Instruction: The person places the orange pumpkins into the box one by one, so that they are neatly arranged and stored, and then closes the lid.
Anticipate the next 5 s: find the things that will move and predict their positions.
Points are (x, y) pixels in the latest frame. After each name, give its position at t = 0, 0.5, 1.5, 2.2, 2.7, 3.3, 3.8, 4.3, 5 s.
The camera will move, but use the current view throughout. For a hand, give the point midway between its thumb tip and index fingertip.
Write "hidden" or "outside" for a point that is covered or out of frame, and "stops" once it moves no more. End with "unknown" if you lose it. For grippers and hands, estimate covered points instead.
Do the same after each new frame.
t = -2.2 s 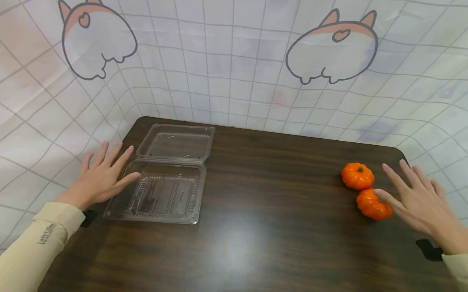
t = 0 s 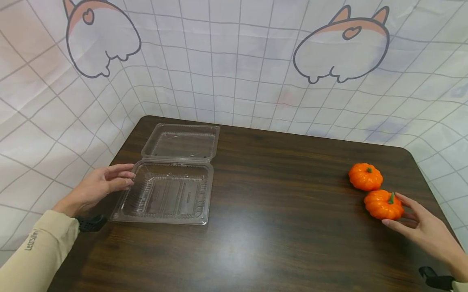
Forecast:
clear plastic clamshell box: (173, 175) (178, 177) (198, 179) (219, 178) (228, 179) (239, 180) (248, 181) (257, 182) (268, 184)
orange pumpkin with long stem: (383, 205) (384, 205) (382, 199) (364, 187) (342, 180) (314, 171) (295, 168) (277, 175) (260, 186)
left hand: (135, 171) (140, 174) (161, 175) (180, 174) (190, 175) (201, 175) (209, 174) (218, 175) (228, 176)
right hand: (382, 204) (382, 204) (381, 196) (366, 188) (343, 180) (317, 171) (298, 168) (281, 174) (263, 184)

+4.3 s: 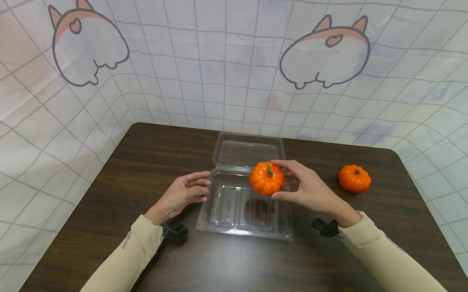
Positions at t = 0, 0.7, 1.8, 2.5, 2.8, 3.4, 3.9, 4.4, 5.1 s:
clear plastic clamshell box: (247, 187) (258, 189) stops
orange pumpkin with long stem: (266, 179) (250, 191) (244, 197) (242, 202) stops
left hand: (209, 180) (219, 181) stops
right hand: (270, 178) (253, 189) (246, 193) (244, 198) (246, 196) (257, 186) (278, 176) (302, 169) (342, 167)

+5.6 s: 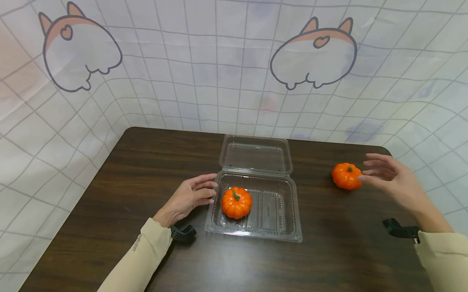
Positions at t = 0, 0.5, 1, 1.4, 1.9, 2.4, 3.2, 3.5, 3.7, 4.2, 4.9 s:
orange pumpkin with short stem: (347, 177) (347, 177) (347, 177) (347, 177) (347, 175) (346, 175) (348, 175) (347, 174) (344, 173) (330, 170) (309, 171)
right hand: (358, 167) (361, 172) (355, 177) (352, 175) (350, 175) (350, 176) (352, 175) (351, 174) (348, 173) (337, 170) (318, 171)

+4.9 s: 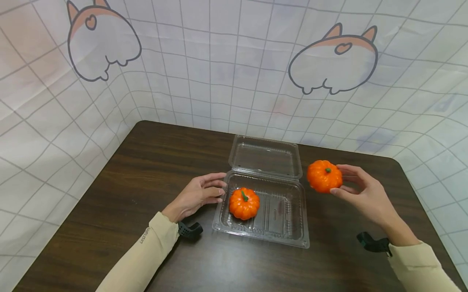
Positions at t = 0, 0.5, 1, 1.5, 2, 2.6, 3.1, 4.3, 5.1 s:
orange pumpkin with short stem: (324, 177) (311, 182) (296, 189) (285, 195) (279, 200) (276, 205) (274, 209) (276, 213) (276, 213)
right hand: (329, 178) (317, 182) (302, 189) (291, 194) (282, 197) (278, 200) (278, 202) (293, 179) (309, 153)

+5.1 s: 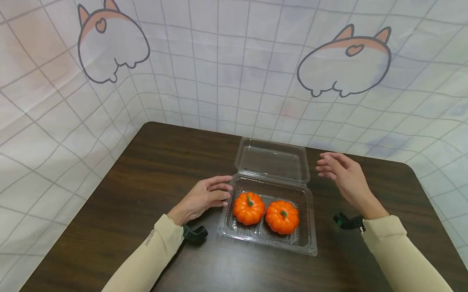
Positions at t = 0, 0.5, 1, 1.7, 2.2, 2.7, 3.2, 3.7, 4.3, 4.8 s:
right hand: (317, 156) (319, 153) (317, 156) (308, 157) (304, 160) (302, 160) (300, 160) (303, 156) (305, 151) (313, 147)

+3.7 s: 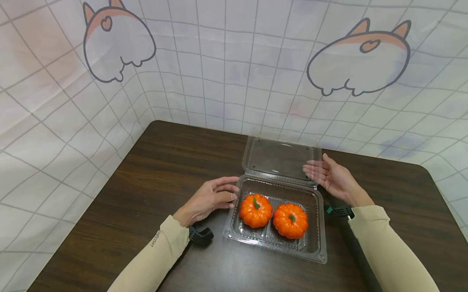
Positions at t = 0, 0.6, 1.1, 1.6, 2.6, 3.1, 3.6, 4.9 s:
clear plastic clamshell box: (279, 197) (280, 195) (281, 195) (282, 198) (282, 209) (282, 216) stops
right hand: (311, 157) (314, 152) (322, 147) (327, 148) (337, 154) (320, 177) (312, 193) (303, 220)

